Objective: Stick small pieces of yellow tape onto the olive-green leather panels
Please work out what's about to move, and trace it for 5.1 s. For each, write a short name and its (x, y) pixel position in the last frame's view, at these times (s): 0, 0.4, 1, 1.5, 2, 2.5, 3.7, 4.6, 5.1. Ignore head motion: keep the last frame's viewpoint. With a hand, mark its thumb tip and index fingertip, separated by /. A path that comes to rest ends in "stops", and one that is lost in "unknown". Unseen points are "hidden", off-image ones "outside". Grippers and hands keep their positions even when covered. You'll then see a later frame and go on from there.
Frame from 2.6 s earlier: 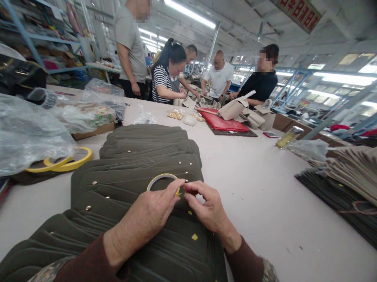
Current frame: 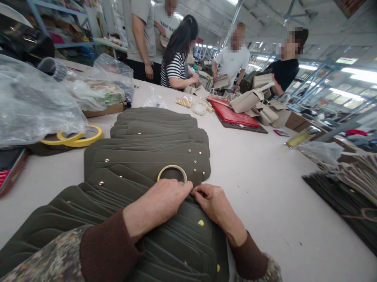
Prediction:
yellow tape roll: (173, 178) (176, 176) (176, 174) (174, 176) (171, 174) (170, 175) (179, 174) (174, 176) (172, 176)
left hand: (179, 193)/(185, 197) (187, 190)/(199, 181) (185, 189)/(189, 190) (186, 188)/(188, 193) (178, 188)/(183, 191) (178, 188)/(182, 192) (188, 188)/(193, 183) (180, 188)/(186, 193) (181, 190)/(185, 193)
right hand: (195, 195)/(191, 197) (199, 190)/(196, 194) (199, 190)/(194, 194) (201, 177)/(201, 180) (195, 178)/(193, 182) (197, 181)/(193, 183) (199, 186)/(192, 189) (197, 183)/(197, 186) (196, 191)/(191, 194)

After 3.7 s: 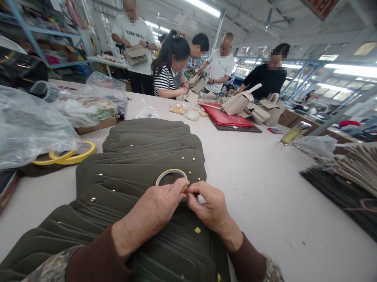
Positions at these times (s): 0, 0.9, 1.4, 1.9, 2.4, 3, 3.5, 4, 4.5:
left hand: (182, 196)/(186, 190) (175, 196)/(181, 201) (176, 198)/(180, 201) (175, 198)/(180, 201) (176, 193)/(180, 195) (181, 195)/(188, 183) (181, 192)/(181, 198) (175, 200)/(180, 203) (175, 200)/(179, 203)
right hand: (192, 193)/(185, 196) (192, 190)/(192, 192) (192, 197)/(188, 200) (193, 198)/(189, 201) (191, 197)/(188, 201) (193, 194)/(185, 194) (190, 191)/(188, 194) (193, 186)/(193, 188) (191, 186)/(190, 184)

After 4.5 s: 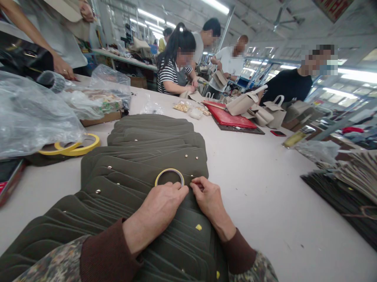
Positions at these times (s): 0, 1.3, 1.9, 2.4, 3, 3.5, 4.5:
yellow tape roll: (170, 181) (164, 170) (174, 180) (174, 178) (169, 174) stops
left hand: (178, 196)/(181, 199) (171, 183)/(176, 187) (184, 192)/(192, 181) (185, 189)/(185, 197) (178, 188)/(181, 191) stops
right hand: (194, 184)/(192, 182) (195, 193)/(191, 196) (193, 190)/(187, 190) (192, 186)/(192, 189) (194, 184)/(191, 186) (197, 181)/(199, 176) (198, 184)/(195, 183)

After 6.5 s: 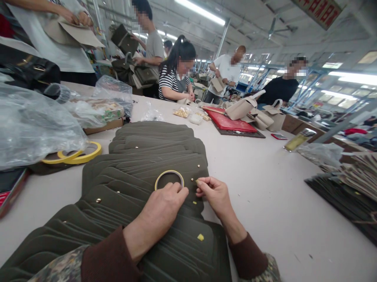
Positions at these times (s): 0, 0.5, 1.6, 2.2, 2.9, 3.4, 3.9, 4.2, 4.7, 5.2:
yellow tape roll: (170, 183) (169, 183) (168, 183) (164, 174) (175, 184) stops
left hand: (179, 198)/(183, 201) (178, 197)/(182, 201) (177, 197)/(181, 200) (174, 186)/(178, 189) (184, 197)/(192, 185) (187, 193)/(187, 200) (184, 195)/(185, 200) (184, 196)/(185, 200) (184, 196)/(185, 200) (186, 197)/(186, 204)
right hand: (197, 181)/(197, 183) (193, 181)/(190, 184) (196, 182)/(194, 184) (202, 181)/(198, 177) (194, 196)/(190, 193) (195, 191)/(193, 194) (210, 191)/(211, 194) (209, 202)/(209, 205) (207, 202)/(204, 206) (209, 203)/(205, 205)

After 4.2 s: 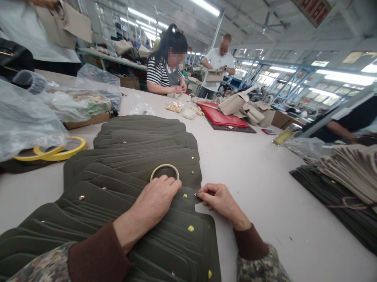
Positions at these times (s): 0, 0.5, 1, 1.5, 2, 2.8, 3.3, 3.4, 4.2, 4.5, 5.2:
yellow tape roll: (165, 176) (165, 176) (166, 177) (171, 174) (172, 182) (172, 183) (165, 175) (165, 175) (166, 176) (166, 176) (181, 163)
left hand: (175, 190)/(175, 194) (175, 190)/(176, 194) (176, 191)/(177, 198) (179, 188)/(183, 190) (180, 192)/(188, 179) (183, 192)/(183, 198) (174, 190)/(176, 193) (173, 190)/(175, 193) (175, 191)/(177, 197) (177, 191)/(177, 196) (192, 176)/(197, 177)
right hand: (200, 195)/(199, 198) (198, 195)/(195, 199) (199, 196)/(196, 198) (200, 199)/(196, 205) (193, 192)/(188, 187) (195, 180)/(195, 183) (194, 183)/(193, 188) (194, 183)/(192, 187) (193, 184)/(191, 187) (198, 194)/(193, 197) (198, 199)/(195, 203)

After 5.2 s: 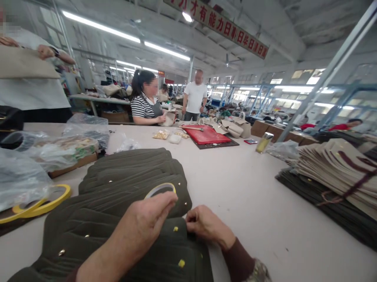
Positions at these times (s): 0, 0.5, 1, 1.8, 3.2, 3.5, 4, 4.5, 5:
yellow tape roll: (161, 195) (167, 204) (160, 205) (162, 206) (158, 202) (159, 203) (156, 204) (156, 200) (154, 201)
left hand: (172, 205)/(177, 206) (176, 211)/(181, 197) (171, 216)/(173, 218) (169, 221)/(173, 225) (169, 212)/(173, 210) (169, 214)/(174, 202) (168, 213)/(169, 220) (165, 213)/(169, 216) (164, 214)/(168, 216)
right hand: (189, 228)/(186, 233) (184, 211)/(178, 207) (181, 215)/(177, 219) (189, 213)/(190, 216) (187, 216)/(190, 226) (179, 212)/(173, 208) (177, 211)/(174, 215) (183, 199)/(184, 203) (184, 200)/(186, 199)

